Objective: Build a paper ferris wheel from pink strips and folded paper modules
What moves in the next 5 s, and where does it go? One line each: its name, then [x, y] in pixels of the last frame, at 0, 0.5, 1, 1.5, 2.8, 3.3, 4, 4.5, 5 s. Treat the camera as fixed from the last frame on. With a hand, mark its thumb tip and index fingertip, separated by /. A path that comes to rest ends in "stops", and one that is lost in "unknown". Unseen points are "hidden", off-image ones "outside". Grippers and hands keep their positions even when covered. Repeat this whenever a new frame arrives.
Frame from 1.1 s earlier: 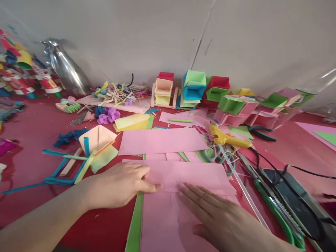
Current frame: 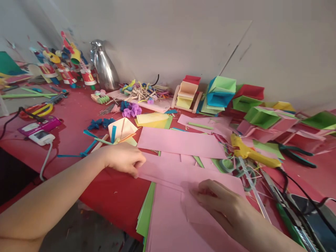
pink paper strip: [185, 176] [188, 180] [186, 178] [190, 181] [185, 177] [182, 176] stops
left hand: [135, 176]/[131, 170] [174, 198]/[169, 187] [170, 181]/[163, 183] [168, 180]/[161, 184] [178, 184]/[172, 184] [150, 180]/[158, 183] [158, 172]/[156, 177] [151, 167]/[172, 178] unknown
right hand: [205, 201]/[194, 205] [201, 195]/[193, 198] [215, 196]/[209, 204] [241, 204]/[230, 207] [226, 198]/[218, 203] [228, 198]/[215, 201] [215, 186]/[217, 192] [210, 199]/[193, 187] [246, 204]/[226, 212]

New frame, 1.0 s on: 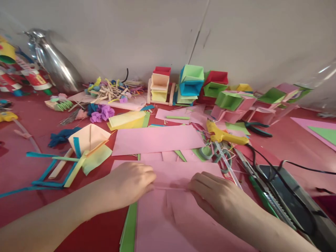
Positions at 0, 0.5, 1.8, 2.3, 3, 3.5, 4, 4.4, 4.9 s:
left hand: [153, 183]/[145, 188] [151, 182]/[143, 189] [162, 184]/[156, 186] [130, 189]/[141, 189] [138, 177]/[137, 183] [130, 174]/[155, 179] unknown
right hand: [197, 187]/[193, 196] [221, 187]/[213, 192] [208, 185]/[202, 192] [209, 185]/[199, 191] [197, 176]/[199, 181] [194, 191]/[177, 183] [225, 186]/[209, 199] [208, 181]/[204, 192] [198, 179]/[201, 185]

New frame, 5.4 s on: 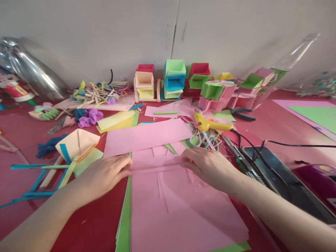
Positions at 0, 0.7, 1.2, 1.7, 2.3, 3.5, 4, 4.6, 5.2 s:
left hand: [130, 170]/[127, 174] [131, 174]/[124, 177] [109, 169]/[117, 176] [129, 172]/[125, 173] [129, 173]/[129, 176] [127, 175]/[126, 181] [128, 176]/[127, 181] [127, 176]/[126, 182] [126, 172]/[129, 180]

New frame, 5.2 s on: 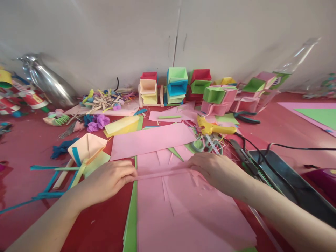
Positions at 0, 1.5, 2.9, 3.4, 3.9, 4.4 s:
pink paper strip: [162, 173] [163, 172] [162, 175] [156, 176] [158, 168] [171, 186]
left hand: [132, 174]/[135, 183] [134, 176]/[130, 182] [127, 180]/[125, 188] [123, 181]/[127, 182] [123, 172]/[125, 172] [158, 151]/[163, 153]
right hand: [200, 164]/[191, 169] [195, 165]/[198, 173] [193, 170]/[194, 177] [184, 173]/[186, 173] [207, 186]/[190, 175] [196, 249]/[185, 237]

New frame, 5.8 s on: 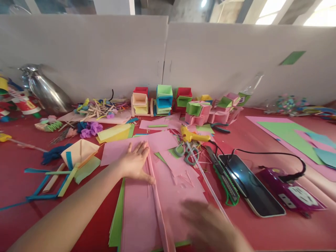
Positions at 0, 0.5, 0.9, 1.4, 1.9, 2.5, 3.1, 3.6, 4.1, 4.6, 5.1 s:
pink paper strip: [156, 196] [154, 183] [153, 176] [152, 172] [151, 171] [151, 171] [150, 174] stops
yellow hot glue gun: [192, 137] [189, 134] [185, 123] [167, 137] [164, 137] [163, 137] [161, 134] [159, 132] [159, 132] [172, 133] [170, 139]
right hand: [190, 224]/[177, 213] [201, 138]/[194, 130] [178, 134]/[177, 136] [161, 145]/[160, 145] [158, 141]/[166, 152] [159, 142]/[168, 152] [157, 140]/[164, 147] [154, 138]/[162, 143] [155, 139]/[163, 143] [162, 139]/[170, 145] [164, 145]/[166, 144]

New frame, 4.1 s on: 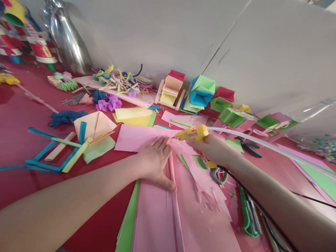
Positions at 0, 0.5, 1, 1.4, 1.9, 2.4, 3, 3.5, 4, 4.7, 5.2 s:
pink paper strip: [173, 183] [173, 183] [175, 184] [175, 189] [171, 230] [171, 230] [171, 230] [171, 230] [171, 230] [163, 184] [169, 185]
yellow hot glue gun: [196, 135] [217, 143] [207, 149] [195, 146] [213, 140] [221, 145] [222, 146] [220, 146] [223, 147] [240, 146] [218, 153]
left hand: [179, 192]/[171, 145] [179, 192]/[171, 142] [181, 189]/[171, 147] [177, 188]/[175, 151] [214, 175]/[209, 189] [221, 178]/[215, 201] [213, 181]/[213, 204] [216, 181]/[216, 206] [224, 188]/[228, 216] [178, 181]/[186, 158] [181, 178]/[182, 152]
right hand: [187, 141]/[196, 150] [201, 146]/[206, 155] [197, 153]/[197, 150] [199, 154]/[202, 150] [213, 154]/[218, 144] [225, 163]/[225, 149] [222, 162]/[226, 151] [219, 163]/[223, 151] [221, 161]/[225, 148] [226, 151]/[221, 150] [208, 157]/[203, 159]

